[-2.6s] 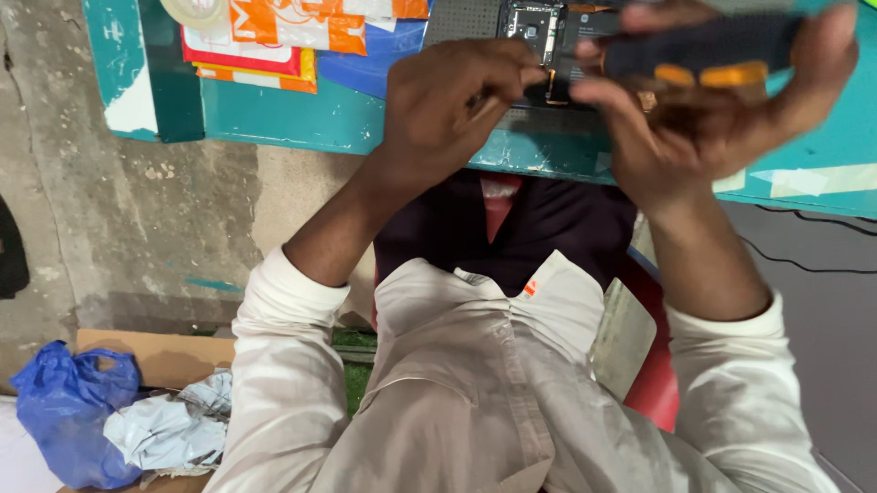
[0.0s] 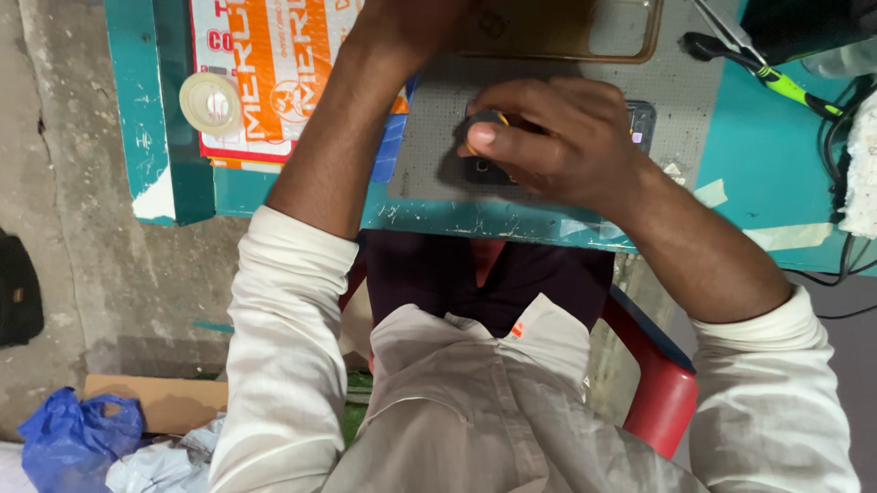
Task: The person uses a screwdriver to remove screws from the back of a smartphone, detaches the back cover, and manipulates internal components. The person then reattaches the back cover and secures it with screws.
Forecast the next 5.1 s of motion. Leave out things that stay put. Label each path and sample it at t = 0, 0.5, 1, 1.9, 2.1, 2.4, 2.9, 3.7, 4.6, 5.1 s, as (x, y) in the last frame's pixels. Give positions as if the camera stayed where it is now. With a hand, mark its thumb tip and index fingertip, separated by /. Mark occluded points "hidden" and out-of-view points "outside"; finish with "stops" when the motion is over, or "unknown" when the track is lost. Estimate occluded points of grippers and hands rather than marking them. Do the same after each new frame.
black and orange screwdriver: (486, 127) (489, 137) (488, 128) (498, 131) (490, 134) (481, 141) (475, 124) (471, 92) (477, 108) (469, 118)
right hand: (472, 135)/(462, 130) (478, 160)/(497, 111) (492, 154)/(491, 86) (477, 154)/(503, 89) (493, 156)/(487, 93) (486, 166)/(475, 114) (478, 156)/(474, 81) (466, 136)/(474, 85) (466, 130)/(471, 105) (469, 133)/(490, 115)

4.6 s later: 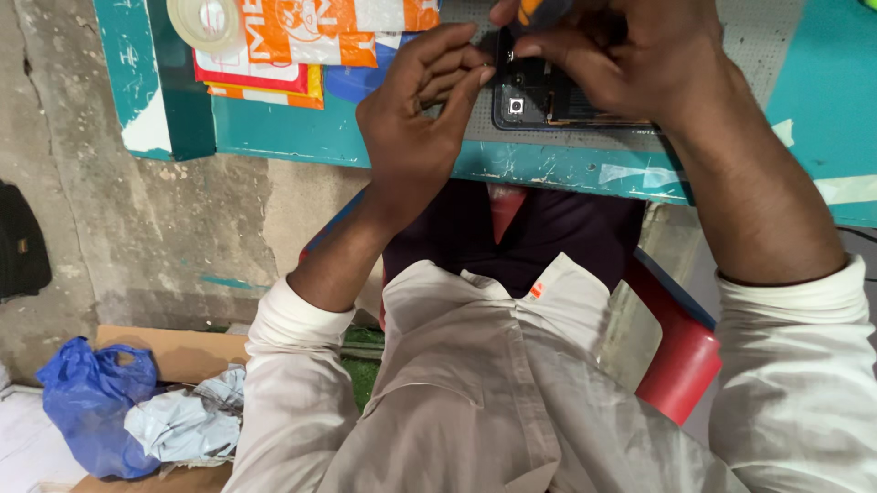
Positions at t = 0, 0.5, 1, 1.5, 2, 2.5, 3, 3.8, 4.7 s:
black and orange screwdriver: (537, 11) (526, 24) (516, 36) (540, 47) (529, 44) (597, 41) (628, 84) (650, 113) (649, 128)
left hand: (482, 77)/(464, 26) (477, 75)/(456, 26) (476, 80)/(457, 37) (477, 84)/(459, 44) (480, 85)/(463, 46) (492, 102)/(466, 50) (504, 101)/(469, 36) (535, 116)/(536, 63) (525, 122)/(549, 82)
right hand: (520, 41)/(531, 6) (528, 43)/(558, 17) (524, 57)/(544, 36) (545, 49)/(526, 52) (546, 56)/outside (556, 61)/(657, 11) (559, 99)/(708, 70) (607, 104)/(741, 108) (615, 121)/(730, 127)

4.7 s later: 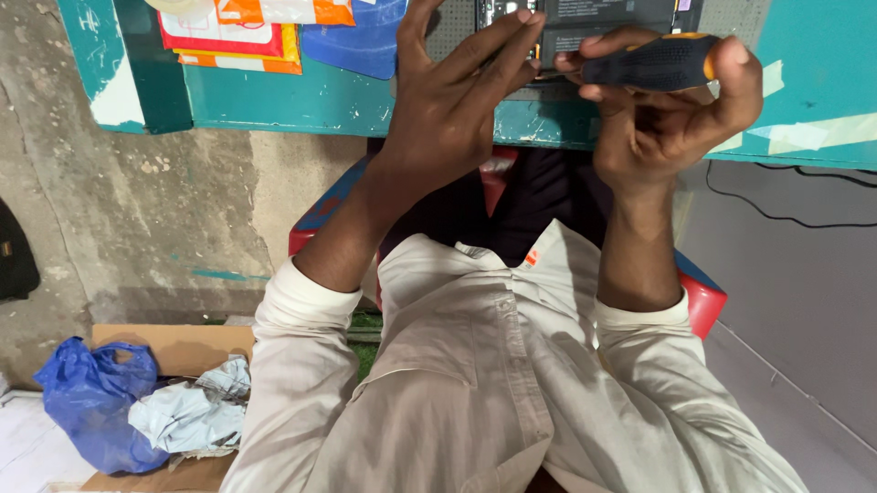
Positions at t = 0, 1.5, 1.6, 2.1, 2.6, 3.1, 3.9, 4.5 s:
black and orange screwdriver: (647, 66) (612, 54) (614, 53) (601, 56) (602, 52) (586, 49) (586, 40) (578, 47)
left hand: (515, 73)/(539, 23) (484, 106)/(540, 35) (484, 106)/(533, 34) (489, 93)/(528, 11) (487, 103)/(531, 25) (466, 53)/(481, 2) (465, 37)/(477, 13) (466, 41)/(476, 3)
right hand: (610, 64)/(734, 54) (571, 64)/(680, 29) (582, 56)/(689, 17) (562, 68)/(654, 24) (551, 69)/(651, 17) (539, 80)/(617, 14) (525, 107)/(607, 18) (523, 84)/(619, 6)

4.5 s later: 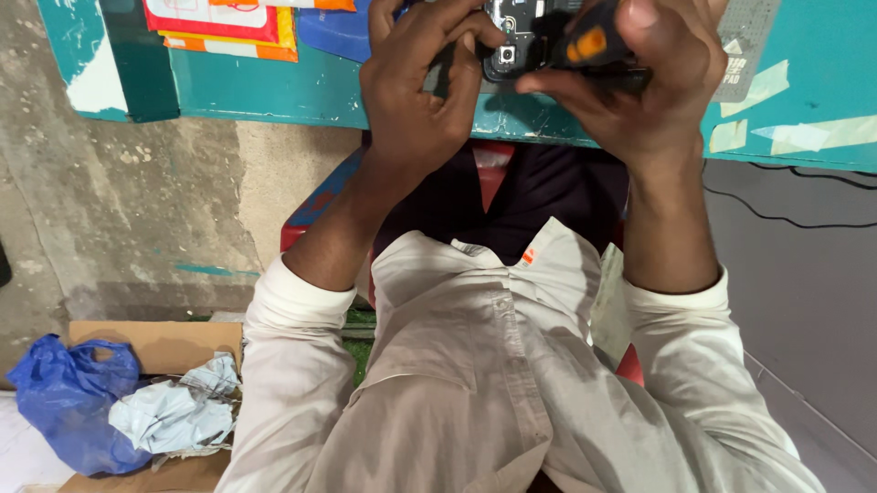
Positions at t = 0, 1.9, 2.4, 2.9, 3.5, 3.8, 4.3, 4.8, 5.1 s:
black and orange screwdriver: (592, 41) (601, 56) (591, 58) (582, 37) (554, 24) (587, 54) (595, 37) (593, 34) (593, 27)
right hand: (530, 78)/outside (557, 75)/(641, 21) (543, 94)/(627, 22) (529, 87)/(608, 20) (543, 68)/(579, 8) (537, 99)/(618, 14) (554, 73)/(642, 1) (607, 30)/outside (591, 29)/outside

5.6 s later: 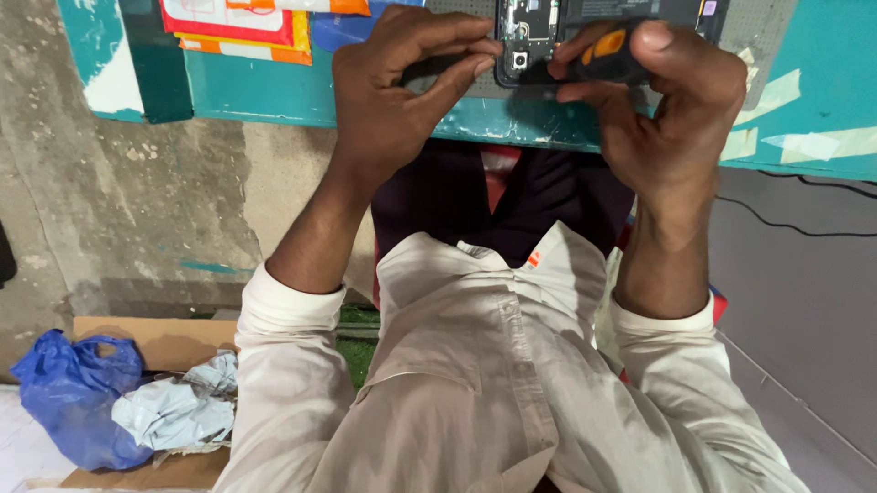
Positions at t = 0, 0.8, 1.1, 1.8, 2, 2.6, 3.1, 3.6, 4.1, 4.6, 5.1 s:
black and orange screwdriver: (607, 55) (602, 64) (606, 49) (617, 38) (615, 39) (587, 53) (680, 138) (671, 158) (700, 149) hidden hidden
left hand: (486, 59)/(479, 21) (488, 63)/(479, 23) (488, 62)/(479, 23) (485, 57)/(476, 21) (484, 56)/(477, 20) (481, 58)/(473, 22) (526, 100)/(518, 31) (531, 113)/(536, 73) (575, 108)/(586, 73) outside/(651, 12) outside
right hand: (587, 58)/(641, 27) (544, 97)/(616, 31) (566, 75)/(644, 5) (551, 76)/(660, 5) (590, 46)/(653, 2) (579, 65)/(630, 25) (630, 123)/(806, 151) (626, 148)/(772, 179) (651, 131)/(825, 171) (794, 22)/outside outside

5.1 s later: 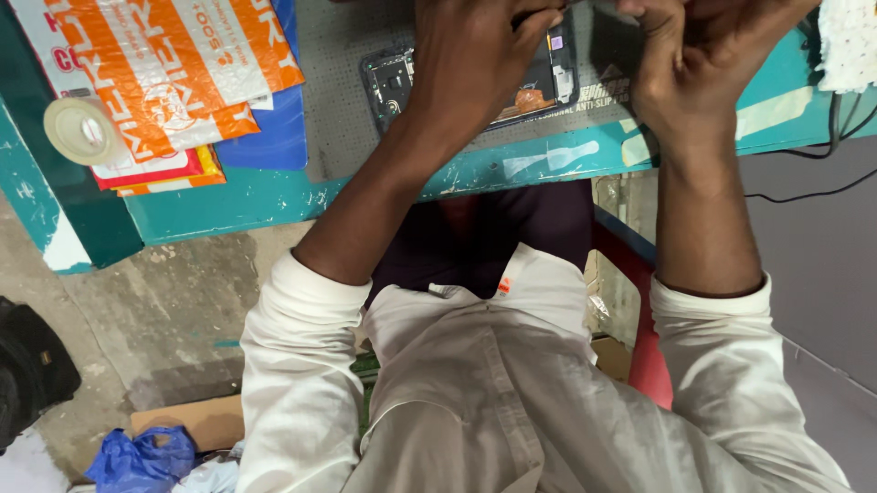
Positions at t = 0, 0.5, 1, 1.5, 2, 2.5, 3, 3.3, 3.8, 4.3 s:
black and orange screwdriver: hidden hidden (655, 9) (645, 16) (642, 19) (659, 1) outside outside (613, 3) (636, 9)
left hand: (561, 10)/(556, 7) (505, 19)/outside (511, 29)/outside (513, 36)/outside (513, 38)/outside (514, 17)/outside (436, 75)/(486, 43) (370, 140)/(390, 111) (363, 136)/(382, 106) (364, 134)/(379, 105)
right hand: outside outside (650, 8)/outside (636, 20)/outside (629, 28)/outside (583, 36)/outside (576, 30)/outside (566, 69)/outside (568, 65)/outside (555, 51)/outside

